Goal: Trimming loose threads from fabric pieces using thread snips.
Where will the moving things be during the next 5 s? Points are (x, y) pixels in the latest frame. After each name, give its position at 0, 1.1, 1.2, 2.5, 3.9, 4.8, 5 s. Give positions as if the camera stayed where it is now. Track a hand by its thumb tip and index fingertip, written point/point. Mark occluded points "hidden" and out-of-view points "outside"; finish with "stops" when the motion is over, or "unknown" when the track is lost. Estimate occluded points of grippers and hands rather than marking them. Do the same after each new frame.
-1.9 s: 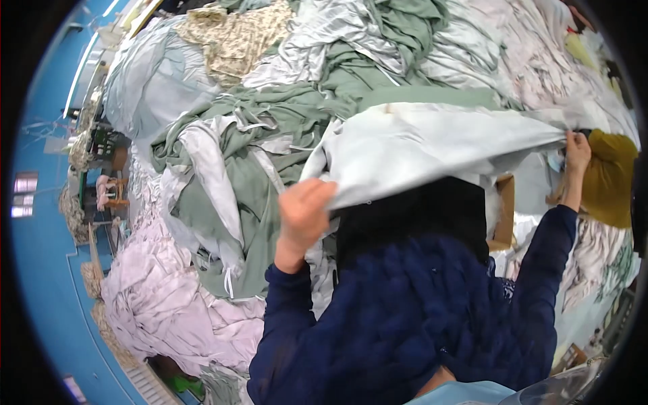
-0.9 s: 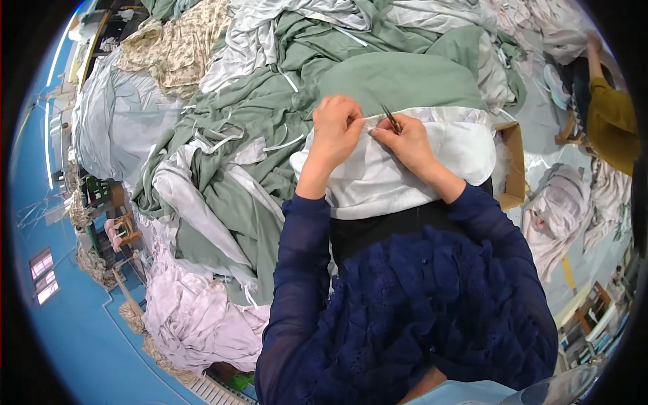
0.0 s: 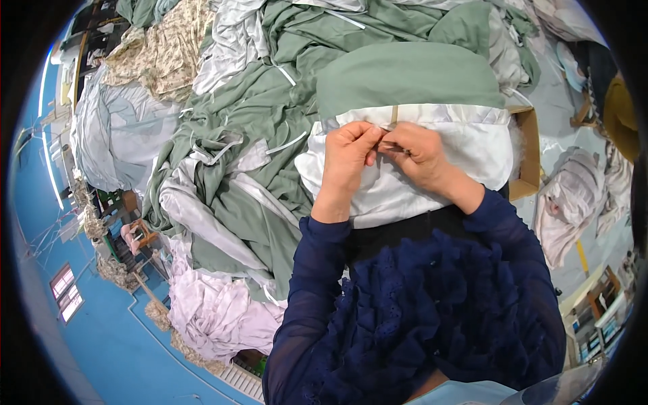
green and white floral fabric piece: (415, 111) (394, 132) (392, 132) (406, 134) (410, 129) (438, 129) (438, 129)
black thread snips: (393, 146) (411, 111) (410, 111) (420, 107) (434, 96) (577, 171) (597, 203)
left hand: (377, 129)/(383, 139) (291, 158)/(293, 162) (282, 162)/(284, 167) (337, 131)/(343, 129) (272, 150)/(281, 142) (368, 161)/(387, 157) (347, 140)/(353, 136)
right hand: (386, 153)/(384, 142) (396, 118)/(401, 120) (395, 119)/(400, 121) (405, 114)/(409, 122) (412, 103)/(410, 101) (565, 163)/(561, 161) (589, 195)/(586, 195)

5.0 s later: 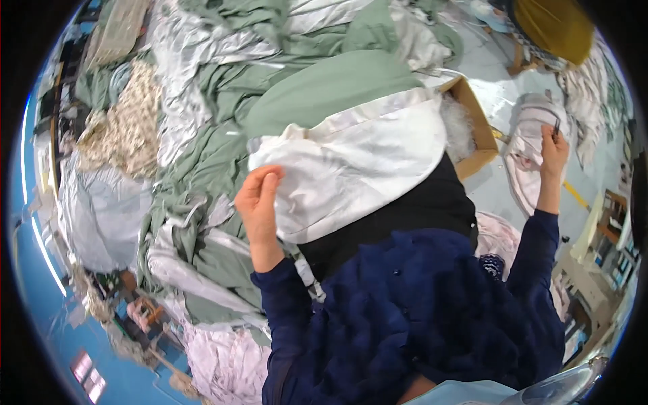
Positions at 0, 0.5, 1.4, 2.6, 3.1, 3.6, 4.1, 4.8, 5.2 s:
green and white floral fabric piece: (349, 137) (349, 137) (328, 140) (323, 105) (322, 129) (332, 128) (318, 133) (333, 144) (326, 143)
black thread snips: (556, 130) (513, 113) (393, 91) (290, 145) (467, 114) (447, 105) (365, 76) (420, 108) (470, 101)
left hand: (269, 175)/(274, 169) (236, 159)/(232, 152) (256, 165)/(251, 160) (310, 161)/(251, 144) (290, 159)/(240, 143) (255, 88)/(259, 96) (236, 170)/(230, 167) (274, 223)/(274, 222) (270, 205)/(266, 206)
right hand: (544, 127)/(541, 128) (511, 137)/(514, 139) (392, 101)/(383, 86) (287, 152)/(285, 141) (451, 119)/(453, 121) (441, 108)/(439, 84) (363, 83)/(354, 74) (416, 108)/(410, 102) (458, 95)/(456, 90)

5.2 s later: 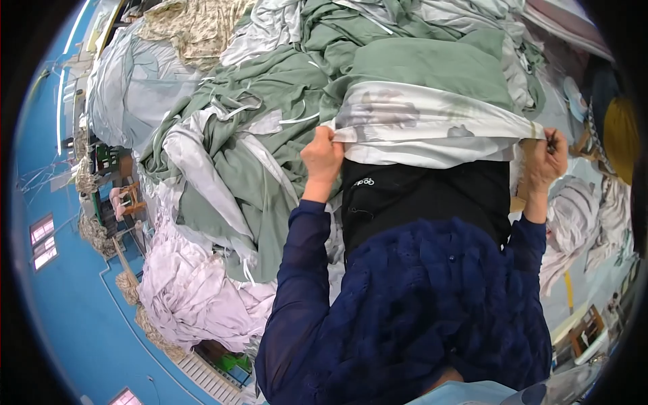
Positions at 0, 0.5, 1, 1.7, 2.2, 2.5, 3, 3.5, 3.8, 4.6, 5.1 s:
green and white floral fabric piece: (425, 106) (436, 106) (437, 101) (426, 81) (425, 85) (424, 84) (426, 86) (428, 86) (430, 86) (432, 90) (430, 92)
black thread snips: (551, 144) (602, 196) (592, 130) (526, 114) (415, 110) (420, 124) (415, 118) (419, 120) (424, 118) (437, 133) (562, 161)
left hand: (334, 136)/(330, 133) (308, 125)/(312, 115) (338, 133)/(341, 137) (362, 120)/(375, 123) (374, 125)/(383, 124) (379, 127)/(386, 125) (391, 132)/(391, 131) (392, 135)/(395, 131) (392, 138)/(395, 131) (378, 120)/(379, 122) (367, 116)/(371, 117)
right hand: (544, 135)/(545, 129) (592, 178)/(595, 174) (584, 121)/(584, 119) (411, 118)/(405, 88) (396, 123)/(398, 122) (400, 133)/(404, 117) (403, 128)/(405, 132) (404, 132)/(405, 135) (410, 130)/(413, 136) (427, 142)/(431, 150) (558, 159)/(560, 158)

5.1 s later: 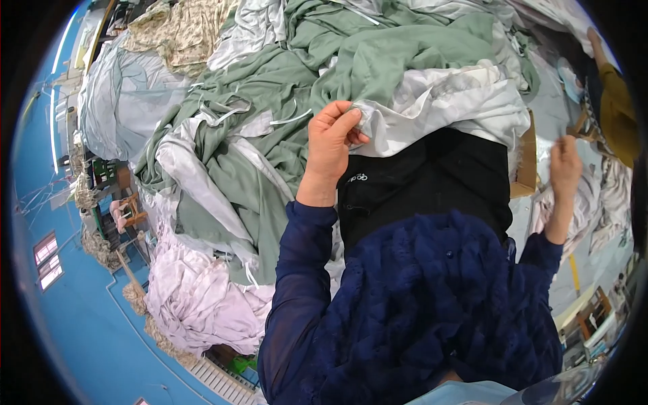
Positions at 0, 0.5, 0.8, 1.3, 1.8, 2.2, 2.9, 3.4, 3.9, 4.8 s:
black thread snips: (562, 145) (521, 131) (486, 123) (410, 113) (419, 107) (409, 116) (410, 129) (412, 126) (406, 124) (406, 124)
left hand: (356, 111)/(360, 111) (362, 116)/(366, 112) (382, 120)/(383, 117) (384, 121)/(386, 123) (378, 115)/(380, 119) unknown
right hand: (557, 143)/(559, 141) (576, 214)/(578, 214) (508, 143)/(506, 134) (403, 122)/(408, 118) (404, 119)/(407, 109) (397, 125)/(403, 119) (411, 140)/(408, 122) (408, 133)/(407, 118) stops

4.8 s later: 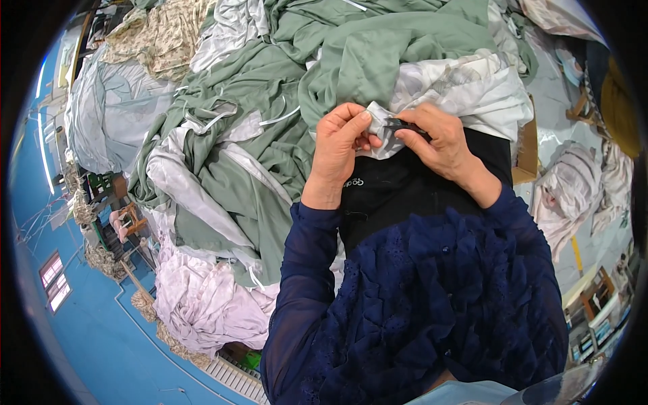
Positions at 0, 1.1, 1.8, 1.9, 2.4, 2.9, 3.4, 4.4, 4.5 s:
green and white floral fabric piece: (407, 71) (402, 76) (384, 88) (383, 90) (391, 94) (418, 71) (409, 66) (386, 82) (388, 83)
black thread snips: (403, 125) (452, 115) (388, 127) (373, 134) (460, 114) (518, 107) (556, 104) (486, 81) (487, 86)
left hand: (365, 112)/(369, 118) (362, 145)/(357, 141) (324, 202)/(321, 201) (326, 202)/(323, 201) (335, 198)/(332, 196) (306, 179)/(302, 178) (282, 182)/(277, 183) (233, 204)/(229, 207) (232, 204)/(228, 207)
right hand: (403, 133)/(403, 118) (437, 112)/(431, 100) (382, 130)/(374, 114) (366, 144)/(358, 126) (505, 100)/(505, 106) (569, 184)/(569, 188) (548, 102)/(556, 87) (482, 84)/(481, 79) (484, 89)/(482, 83)

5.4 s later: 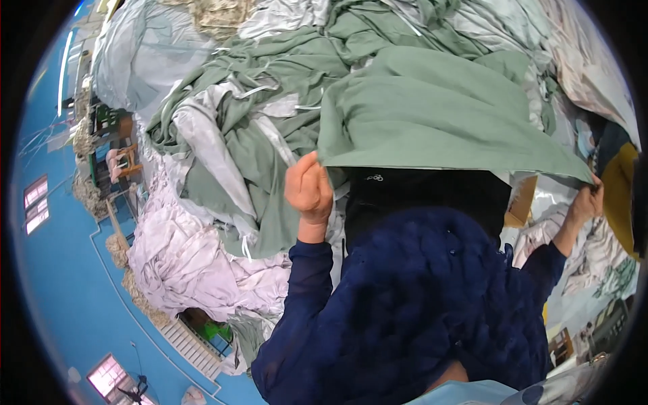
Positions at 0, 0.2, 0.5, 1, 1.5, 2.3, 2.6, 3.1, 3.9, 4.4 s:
green and white floral fabric piece: (430, 119) (437, 119) (429, 114) (475, 106) (481, 119) (579, 198) (465, 153) (459, 145) (461, 117) (437, 120)
black thread snips: (593, 186) (582, 180) (515, 159) (394, 148) (539, 81) (590, 136) (600, 151) (580, 152) (433, 118) (453, 121)
left hand: (315, 163)/(316, 163) (335, 161)/(336, 162) (353, 146)/(353, 144) (368, 139)/(364, 130) (354, 67)/(356, 69) (220, 98)/(216, 69) (355, 97)/(359, 97) (372, 100)/(376, 101) (390, 114)/(392, 116) (386, 113)/(388, 114)
right hand: (588, 178)/(589, 171) (576, 173)/(577, 166) (502, 152)/(510, 131) (392, 156)/(396, 148) (523, 76)/(524, 68) unknown

